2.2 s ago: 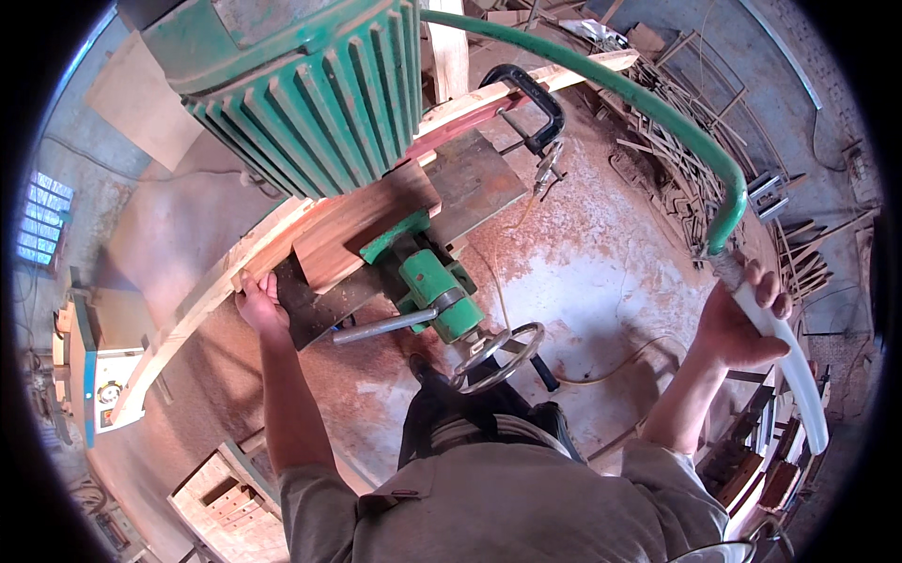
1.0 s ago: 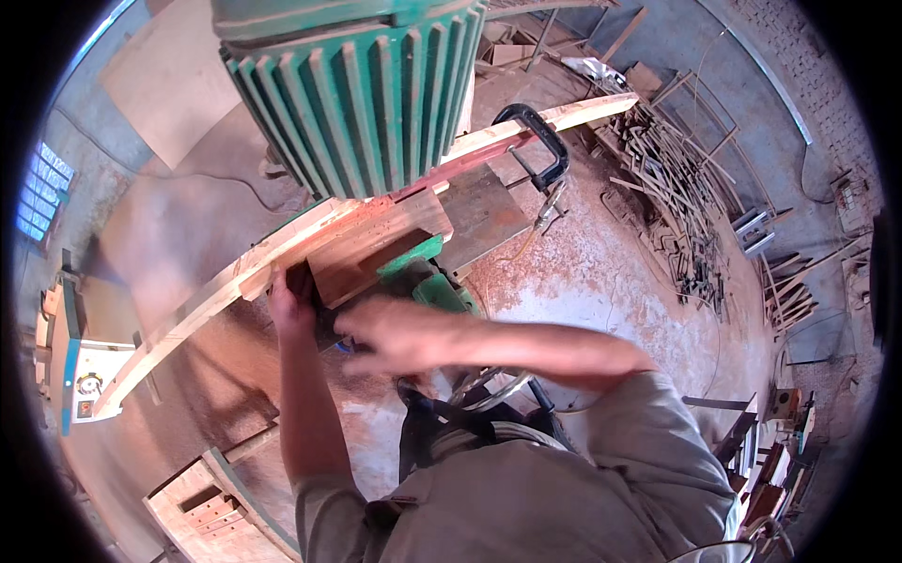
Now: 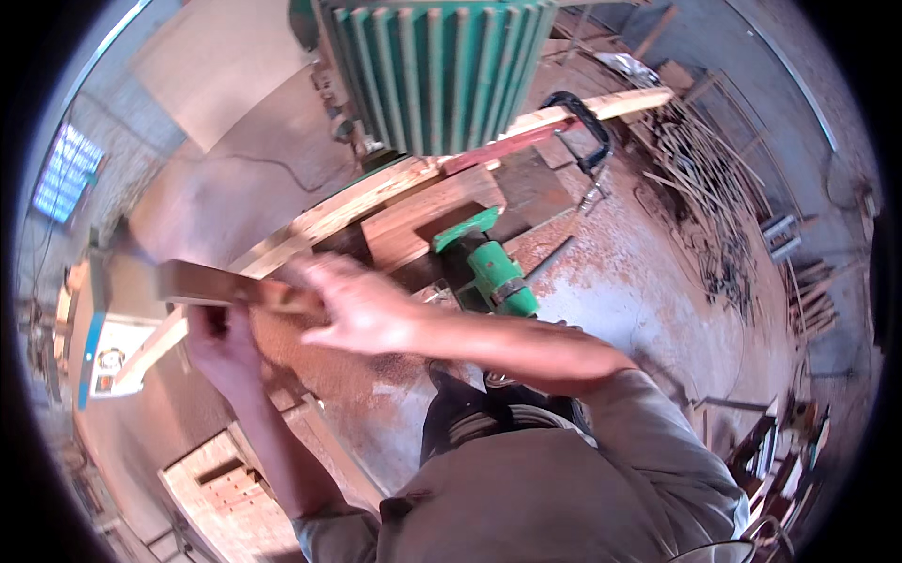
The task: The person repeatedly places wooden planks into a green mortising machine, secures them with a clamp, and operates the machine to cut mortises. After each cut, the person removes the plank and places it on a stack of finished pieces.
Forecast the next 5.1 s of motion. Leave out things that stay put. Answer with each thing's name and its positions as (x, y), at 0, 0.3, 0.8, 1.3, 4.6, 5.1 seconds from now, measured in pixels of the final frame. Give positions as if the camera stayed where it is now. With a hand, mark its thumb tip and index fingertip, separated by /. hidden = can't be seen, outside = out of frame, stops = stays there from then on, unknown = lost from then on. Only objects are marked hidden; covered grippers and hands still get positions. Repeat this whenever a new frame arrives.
metal clamp handle: (550, 258) (550, 258) (550, 258) (551, 259) (446, 310) (446, 310)
short reddish wooden plank: (242, 289) (346, 273) (329, 233) (346, 221) stops
left hand: (239, 293)/(224, 280) (269, 341)/(252, 326) (250, 297)/(258, 285) (270, 260)/(276, 255) (292, 248)/(296, 244) (291, 247)/(298, 244)
right hand: (315, 326)/(307, 260) (324, 272)/(323, 273) (341, 277)/(355, 266) (578, 268)/(552, 257) unknown

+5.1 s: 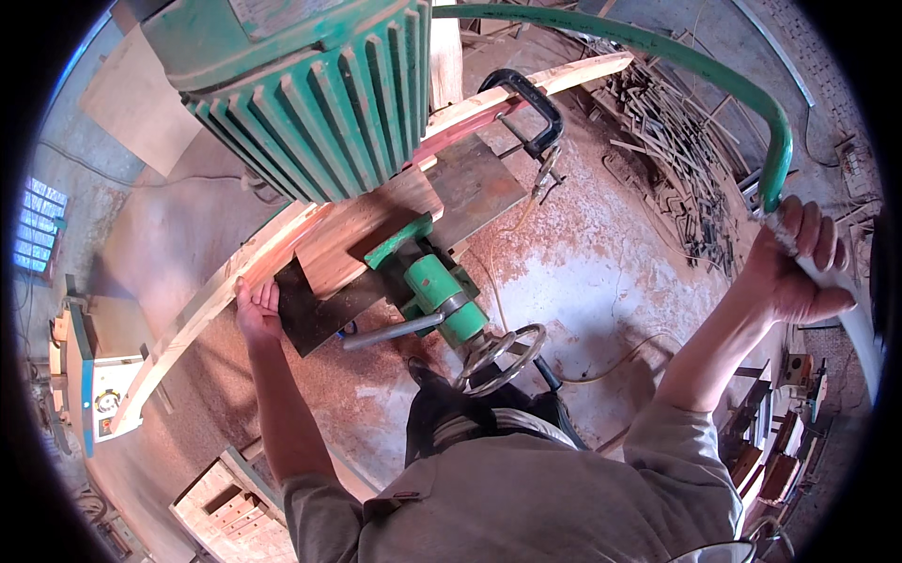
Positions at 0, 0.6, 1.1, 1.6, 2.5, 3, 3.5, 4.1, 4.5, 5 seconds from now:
green feed lever with white grip: (764, 107) (704, 179) (743, 134) hidden hidden hidden hidden hidden hidden hidden
short reddish wooden plank: (296, 242) (294, 243) (299, 233) (294, 244) (210, 331) (265, 444) (298, 556) outside stops
left hand: (238, 280)/(247, 273) (240, 283)/(249, 276) (260, 264)/(266, 261) (261, 271)/(267, 264) (169, 363)/(170, 339) (243, 447)/(253, 420) (304, 549)/(304, 547) outside stops
right hand: (848, 320)/(835, 270) (755, 345)/(750, 305) (813, 304)/(805, 266) (504, 64)/(452, 57) (540, 252)/(531, 247) (351, 443)/(324, 413) (379, 421)/(352, 398) (336, 428)/(331, 412) (322, 439)/(318, 426) (327, 442)/(324, 430)

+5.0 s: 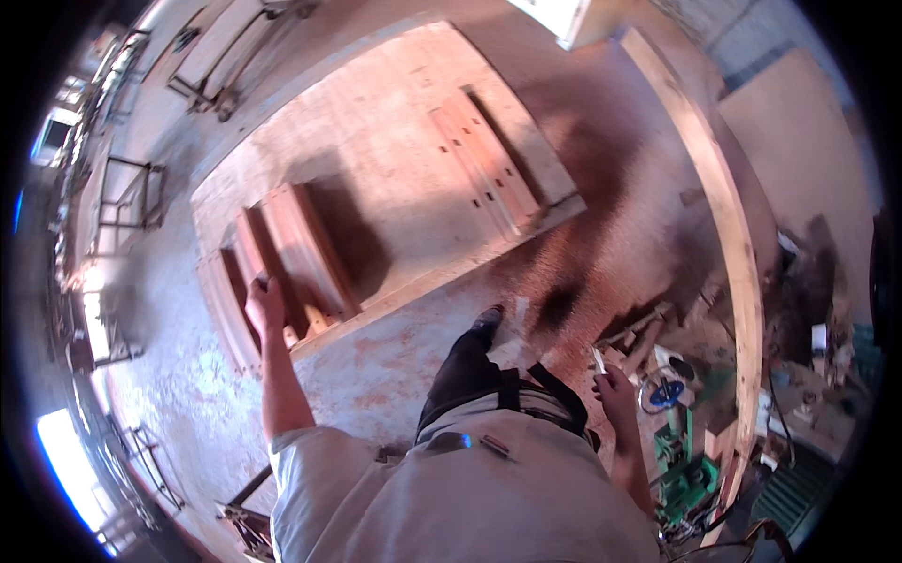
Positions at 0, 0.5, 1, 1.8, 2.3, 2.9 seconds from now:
short reddish wooden plank: (468, 177) (468, 177) (463, 178) (674, 409) (710, 386) (725, 363)
left hand: (272, 278)/(266, 282) (374, 210)/(363, 201) (461, 204)/(464, 213) (637, 305)/(648, 302) (729, 338)/(728, 342) (733, 305)/(731, 309)
right hand: (599, 378)/(602, 368) (596, 393)/(603, 383) (593, 420)/(598, 413) (664, 451)/(674, 430) (688, 539)/(685, 533) (650, 550)/(646, 545)

